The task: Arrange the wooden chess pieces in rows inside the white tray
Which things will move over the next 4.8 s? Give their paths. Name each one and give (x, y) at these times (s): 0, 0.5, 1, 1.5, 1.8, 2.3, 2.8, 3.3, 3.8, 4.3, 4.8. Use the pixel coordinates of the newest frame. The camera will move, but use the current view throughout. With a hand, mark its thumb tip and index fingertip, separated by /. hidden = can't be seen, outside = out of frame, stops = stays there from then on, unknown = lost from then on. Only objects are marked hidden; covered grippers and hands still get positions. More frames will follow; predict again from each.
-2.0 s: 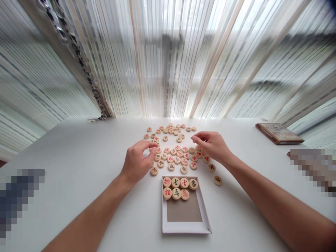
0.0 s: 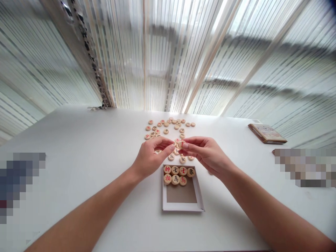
wooden chess piece with red horse character: (180, 144) (188, 149) (190, 149) (190, 148) (189, 148) (191, 148) (192, 151) stops
left hand: (175, 147)/(176, 146) (186, 155)/(186, 155) (189, 156)/(188, 155) (191, 159)/(190, 150) (186, 154)/(186, 145) (191, 159)/(189, 146) (188, 164)/(196, 153) (189, 161)/(190, 150) (188, 164)/(193, 155) stops
right hand: (181, 145)/(178, 143) (186, 159)/(184, 150) (185, 162)/(186, 154) (187, 156)/(185, 150) (187, 155)/(182, 144) (186, 162)/(183, 146) (185, 162)/(188, 159) (188, 157)/(183, 151) (187, 163)/(188, 158) (188, 157)/(183, 153) (188, 161)/(185, 153)

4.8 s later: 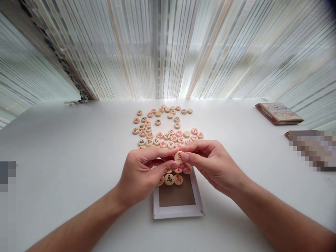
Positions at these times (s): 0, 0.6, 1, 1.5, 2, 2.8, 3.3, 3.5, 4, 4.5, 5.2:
left hand: (180, 165)/(183, 150) (182, 162)/(181, 143) (179, 157)/(178, 145) (177, 158)/(178, 146) (177, 157)/(178, 146) (181, 164)/(183, 149) (183, 168)/(189, 154) (183, 167)/(186, 153) (182, 166)/(187, 152) (179, 166)/(189, 153) (175, 159)/(176, 152)
right hand: (178, 162)/(175, 151) (176, 173)/(173, 146) (175, 167)/(177, 146) (177, 163)/(175, 144) (177, 158)/(176, 142) (178, 151)/(180, 169) (174, 161)/(181, 167) (178, 156)/(179, 166) (176, 168)/(179, 165) (176, 171)/(183, 165) (174, 158)/(170, 155)

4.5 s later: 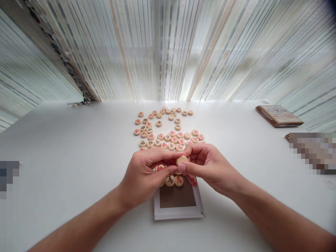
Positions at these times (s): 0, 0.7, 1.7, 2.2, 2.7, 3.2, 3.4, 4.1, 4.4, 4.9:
wooden chess piece with red horse character: (182, 162) (176, 153) (184, 180) (179, 181) stops
left hand: (180, 167)/(190, 154) (176, 160)/(177, 153) (162, 152)/(171, 150) (163, 152)/(172, 150) (163, 152)/(171, 150) (146, 134)/(151, 131) (140, 128)/(144, 127) (147, 134)/(151, 137) stops
right hand: (177, 172)/(183, 166) (175, 159)/(171, 156) (186, 183)/(187, 187) (184, 185)/(185, 190) (182, 183)/(186, 188) (193, 135)/(197, 145) (195, 119)/(197, 128) (207, 123)/(203, 134) stops

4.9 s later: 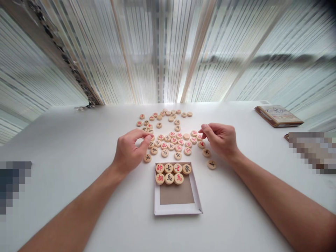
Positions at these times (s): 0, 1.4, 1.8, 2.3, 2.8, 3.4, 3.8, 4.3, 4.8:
left hand: (149, 136)/(152, 139) (150, 138)/(154, 140) (151, 138)/(154, 141) (151, 138)/(154, 141) (151, 138)/(154, 141) (149, 137)/(152, 140) (141, 132)/(145, 135) (130, 126)/(134, 129) (135, 129)/(138, 131)
right hand: (203, 125)/(200, 135) (200, 127)/(199, 138) (200, 128)/(200, 139) (200, 128)/(201, 140) (200, 128)/(200, 140) (200, 128)/(199, 139) (199, 128)/(198, 137) (195, 126)/(192, 129) (178, 115)/(171, 115)

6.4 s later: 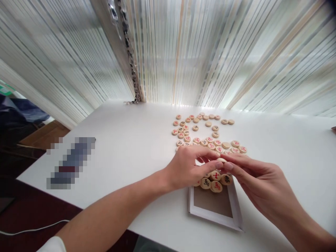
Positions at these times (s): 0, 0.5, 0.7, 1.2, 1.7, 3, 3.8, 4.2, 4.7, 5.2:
wooden chess piece with black chariot character: (222, 162) (236, 160) (238, 162) (241, 164) (241, 159) (246, 164) (246, 164) (252, 167) (244, 160) (246, 158)
left hand: (227, 166)/(225, 165) (226, 162)/(232, 163) (229, 163)/(235, 164) (231, 167)/(240, 167) (230, 162)/(233, 156) (229, 170)/(245, 165) (227, 169)/(246, 160) (228, 175)/(253, 165) (228, 170)/(237, 162) (224, 165)/(241, 157)
right hand: (225, 166)/(221, 156) (232, 164)/(224, 152) (232, 165)/(227, 154) (231, 169)/(232, 161) (237, 161)/(230, 152) (230, 172)/(230, 164) (232, 176)/(225, 160) (234, 175)/(234, 169) (232, 169)/(236, 161) (233, 167)/(240, 156)

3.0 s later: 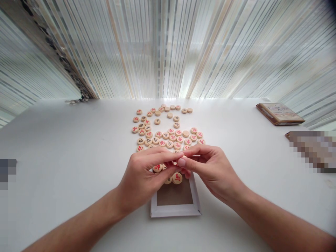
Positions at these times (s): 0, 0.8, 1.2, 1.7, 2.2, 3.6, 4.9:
left hand: (179, 164)/(190, 157) (177, 163)/(189, 152) (179, 170)/(194, 156) (178, 165)/(181, 157) (174, 161)/(181, 152) (180, 165)/(182, 148) (181, 169)/(191, 155)
right hand: (176, 168)/(179, 159) (177, 173)/(175, 155) (179, 172)/(182, 163) (180, 164)/(178, 156) (180, 161)/(182, 150) (182, 157)/(180, 166) (177, 177)/(183, 169)

